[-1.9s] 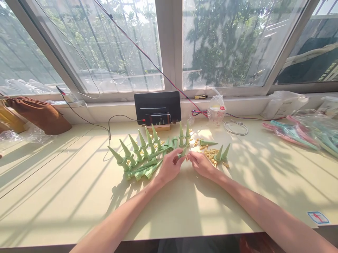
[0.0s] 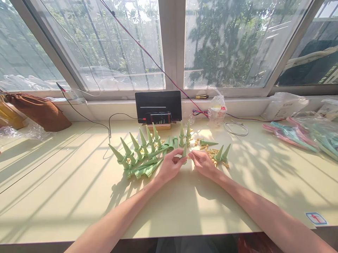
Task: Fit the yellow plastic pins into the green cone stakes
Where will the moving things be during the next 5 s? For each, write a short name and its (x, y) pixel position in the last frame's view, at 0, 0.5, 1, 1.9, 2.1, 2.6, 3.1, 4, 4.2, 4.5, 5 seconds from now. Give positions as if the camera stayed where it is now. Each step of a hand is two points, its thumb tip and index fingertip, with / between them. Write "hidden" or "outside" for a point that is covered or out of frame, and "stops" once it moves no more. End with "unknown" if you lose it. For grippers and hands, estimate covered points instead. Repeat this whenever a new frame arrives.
left hand: (187, 157)/(187, 157) (189, 159)/(189, 158) (186, 155)/(184, 154) (186, 157)/(187, 156) (186, 158)/(188, 155) (185, 157)/(188, 155) (185, 155)/(185, 155) (184, 150)/(184, 152) (185, 150)/(183, 153) (186, 150)/(183, 153) (187, 153)/(186, 154)
right hand: (190, 153)/(199, 161) (190, 153)/(195, 162) (188, 155)/(186, 153) (189, 159)/(189, 162) (190, 160)/(189, 164) (188, 160)/(195, 165) (187, 160)/(189, 163) (188, 157)/(186, 156) (188, 157)/(187, 156) (188, 157)/(187, 156) (188, 156)/(191, 160)

